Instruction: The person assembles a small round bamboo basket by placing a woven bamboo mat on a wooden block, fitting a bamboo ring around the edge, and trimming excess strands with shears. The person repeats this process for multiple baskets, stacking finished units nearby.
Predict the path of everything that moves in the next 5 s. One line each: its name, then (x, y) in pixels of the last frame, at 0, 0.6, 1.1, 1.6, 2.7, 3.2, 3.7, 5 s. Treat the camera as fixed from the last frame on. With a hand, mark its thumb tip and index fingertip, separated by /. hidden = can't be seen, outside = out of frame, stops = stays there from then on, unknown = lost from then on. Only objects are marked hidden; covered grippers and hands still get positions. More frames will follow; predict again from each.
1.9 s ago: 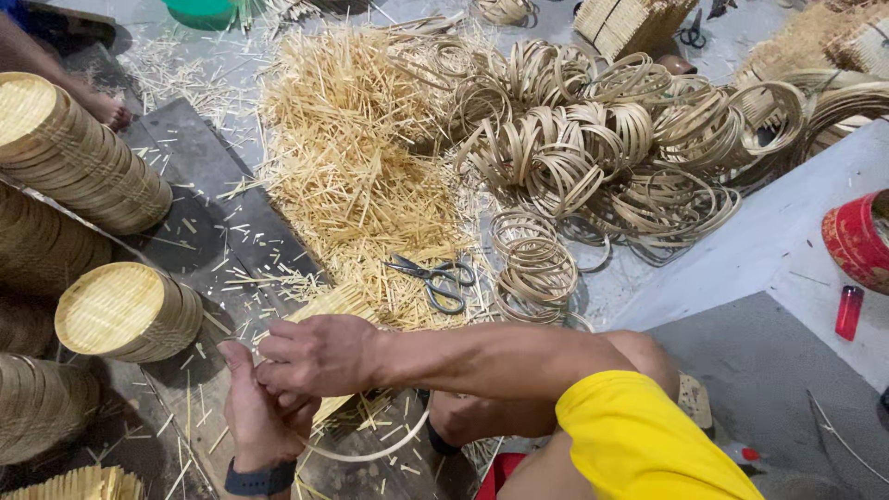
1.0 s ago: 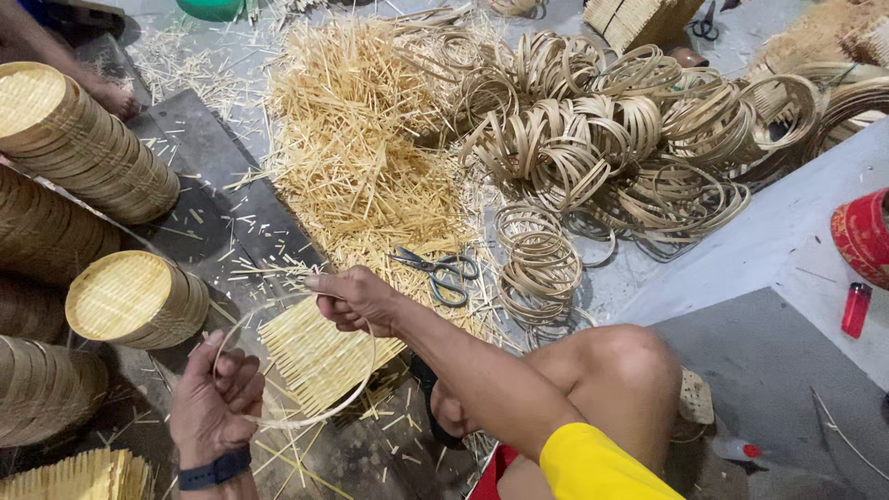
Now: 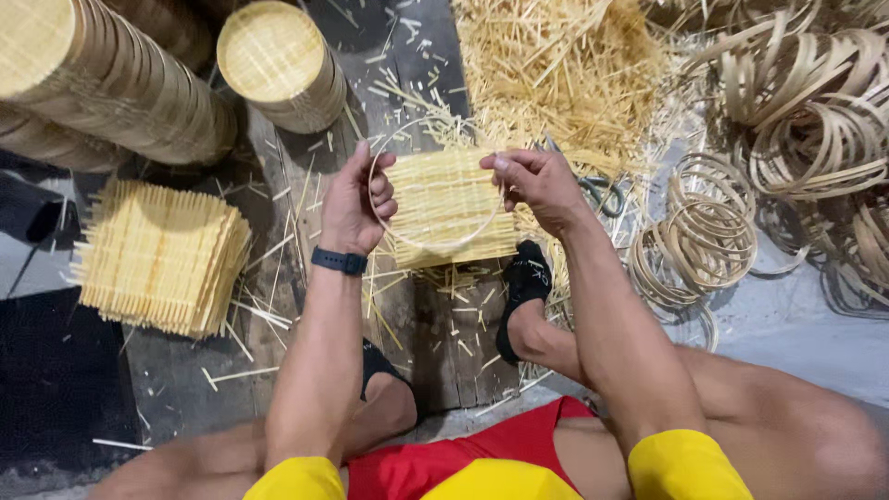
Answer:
bamboo ring: (438, 185) (449, 212) (447, 211) (449, 213) (450, 216) (452, 217) hidden hidden
metal shears: (583, 181) (583, 181) (583, 181) (583, 181) (583, 181) (583, 181) (583, 181) (573, 211)
left hand: (360, 143)/(388, 162) (407, 210)/(400, 201) (404, 211)/(399, 205) (405, 217)/(396, 214) (436, 163)/(438, 171) (452, 175)/(442, 164) (454, 258)/(445, 248) (468, 224)/(452, 176)
right hand: (498, 160)/(485, 167) (489, 196)/(493, 188) (486, 196)/(492, 188) (485, 195)/(491, 189) (448, 179)/(466, 174) (484, 133)/(497, 166) (590, 218)/(602, 209) (560, 235)/(588, 233)

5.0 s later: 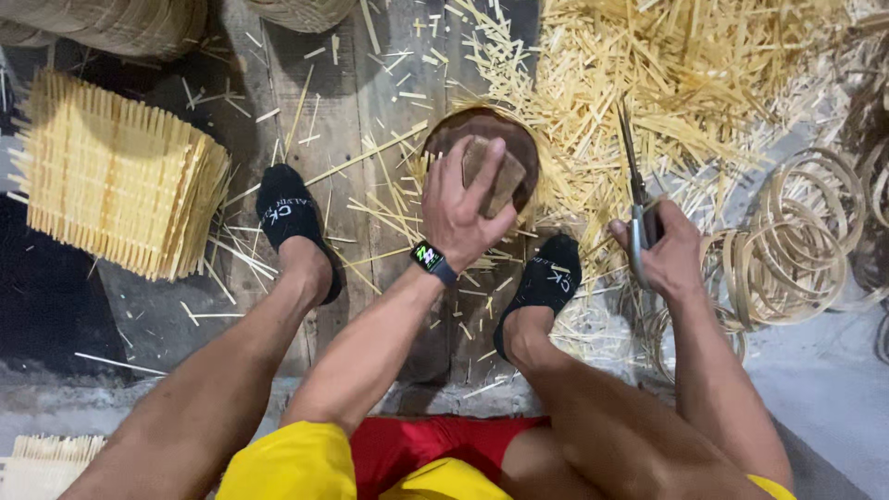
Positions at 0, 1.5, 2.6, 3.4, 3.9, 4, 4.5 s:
round wooden block: (481, 167) (477, 178) (475, 183) stops
metal shears: (638, 201) (573, 169) (570, 169) (563, 165) (562, 162) (566, 157) (568, 155)
left hand: (503, 198)/(496, 143) (507, 210)/(460, 136) (470, 220)/(489, 158) (489, 217)/(490, 147) (491, 218)/(489, 152) (495, 215)/(492, 150) (476, 225)/(509, 173)
right hand: (611, 227)/(646, 230) (581, 180)/(608, 173) (576, 188)/(599, 179) (574, 186)/(598, 182) (569, 185)/(596, 189) (571, 179)/(605, 175) (562, 188)/(606, 174)

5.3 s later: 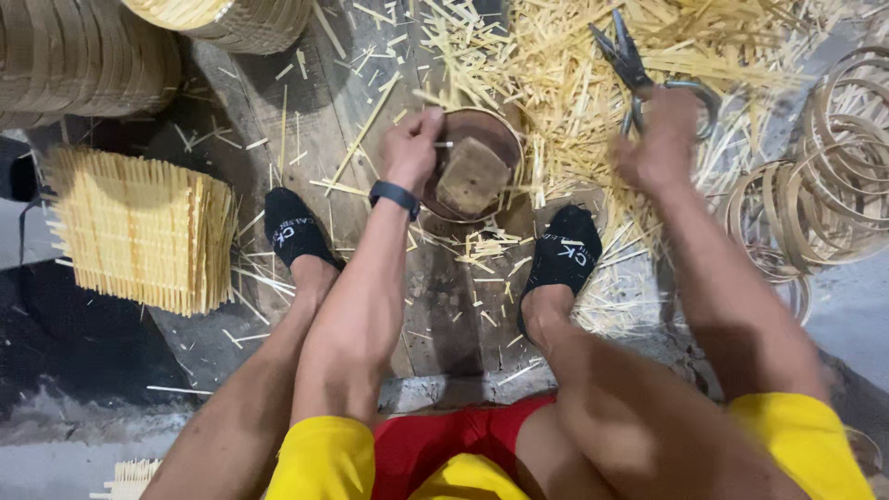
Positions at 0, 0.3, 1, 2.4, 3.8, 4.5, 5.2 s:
bamboo ring: (468, 164) (499, 173) (489, 173) (434, 161) outside stops
woven bamboo mat: hidden hidden hidden (434, 161) outside stops
round wooden block: (469, 167) (497, 178) (488, 172) (575, 164) (549, 140) (454, 133) hidden
woven bamboo mat: (132, 226) (132, 226) (132, 226) (132, 226) (132, 226) (96, 207) (376, 157)
left hand: (439, 106)/(437, 107) (487, 110)/(485, 107) (444, 171)/(433, 167) (387, 119)/(382, 108) (288, 28)/outside (208, 206)/(147, 198) (430, 213)/(443, 182)
right hand: (614, 139)/(643, 96) (530, 146)/(538, 153) (533, 168)/(540, 176) (612, 185)/(592, 143) (586, 147)/(549, 119) (539, 144)/(530, 147) (530, 121)/(510, 127)

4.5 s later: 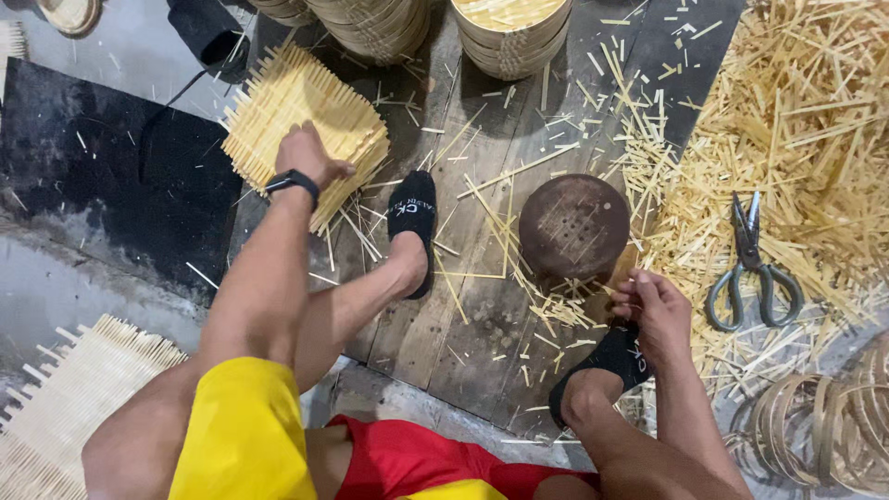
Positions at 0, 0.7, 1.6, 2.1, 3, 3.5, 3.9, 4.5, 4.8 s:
woven bamboo mat: (301, 128) (576, 223) (575, 258) (582, 248) stops
bamboo ring: hidden hidden hidden hidden (739, 442) (616, 426) (581, 316) (590, 266) (578, 248)
left hand: (353, 172)/(312, 138) (546, 281)/(572, 264) (480, 226)/(468, 200) (414, 189)/(407, 172) (702, 325)/(692, 329) (609, 244)/(577, 323) (536, 176)/(555, 215) (551, 175)/(532, 215) (517, 172)/(531, 205)
right hand: (642, 276)/(629, 274) (663, 258)/(639, 252) (747, 319)/(765, 315) outside (753, 410)/(791, 387) (605, 350)/(622, 337) (601, 338)/(637, 337) (718, 228)/(685, 261) (659, 245)/(649, 255)

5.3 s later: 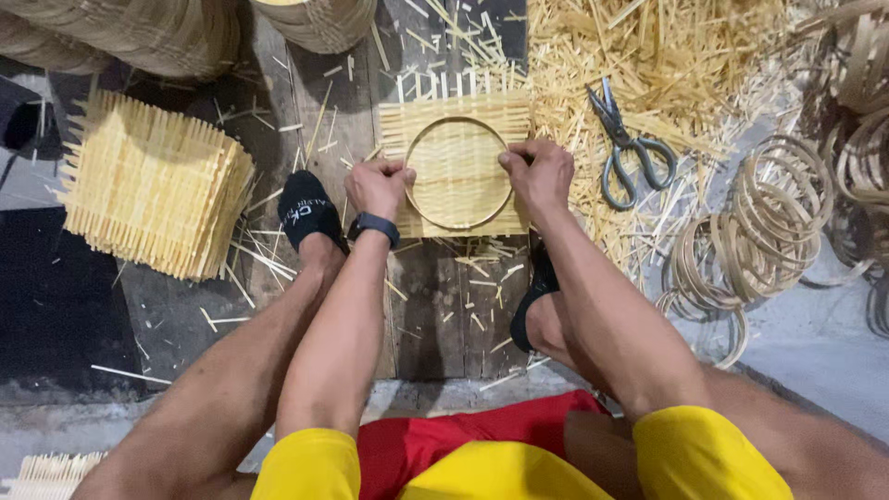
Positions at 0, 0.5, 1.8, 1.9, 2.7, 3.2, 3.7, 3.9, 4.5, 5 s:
round wooden block: hidden hidden hidden hidden hidden (459, 189) (456, 186) (463, 189) (476, 176) (477, 180)
metal shears: (625, 144) (625, 144) (625, 144) (625, 144) (625, 144) (622, 148) (655, 218) (618, 220) (602, 176) (561, 211)
woven bamboo mat: (456, 162) (456, 162) (472, 145) (475, 143) (460, 172) (494, 220) hidden hidden hidden hidden
left hand: (408, 172)/(399, 164) (412, 172)/(402, 164) (453, 116)/(455, 113) (452, 114)/(454, 115) (465, 136)/(454, 125) (453, 249)/(456, 224) (480, 208)/(442, 163) (474, 220)/(456, 163) (501, 208)/(478, 149) (499, 211)/(480, 147)
right hand: (505, 155)/(513, 148) (507, 152)/(512, 145) (444, 212)/(435, 177) (450, 214)/(439, 175) (504, 88)/(506, 114) (626, 193)/(653, 161) (631, 230)/(634, 225) (610, 228)/(612, 228) (584, 195)/(594, 217) (545, 229)/(557, 238)

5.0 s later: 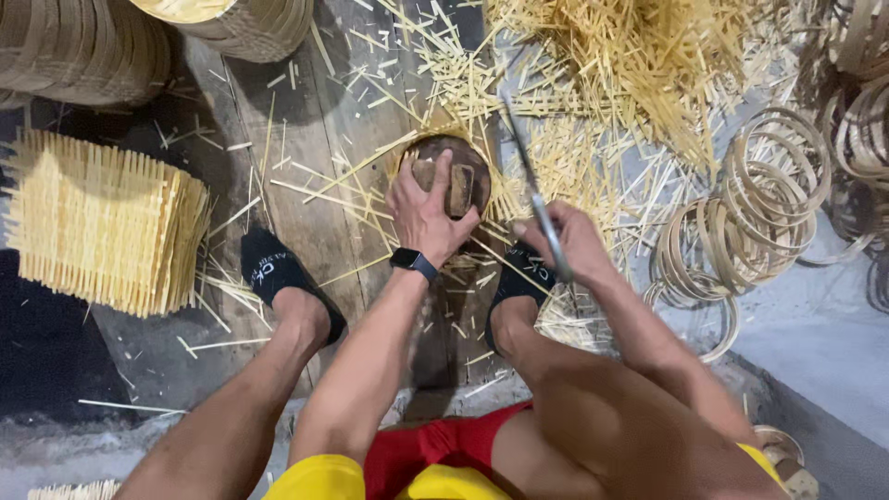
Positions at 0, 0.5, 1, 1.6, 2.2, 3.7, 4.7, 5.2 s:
metal shears: (538, 206) (541, 172) (526, 162) (514, 155) (531, 154) (517, 158) (506, 158) (570, 141)
left hand: (473, 211)/(444, 147) (474, 221)/(435, 146) (460, 230)/(447, 145) (465, 217)/(426, 152) (436, 224)/(451, 156) (452, 219)/(408, 148) (430, 226)/(465, 165) (429, 152)/(385, 125)
right hand: (521, 228)/(536, 234) (551, 192)/(577, 180) (547, 180)/(568, 162) (542, 177)/(567, 158) (541, 172)/(574, 154) (538, 176)/(557, 164) (529, 176)/(558, 153) (562, 174)/(588, 161)

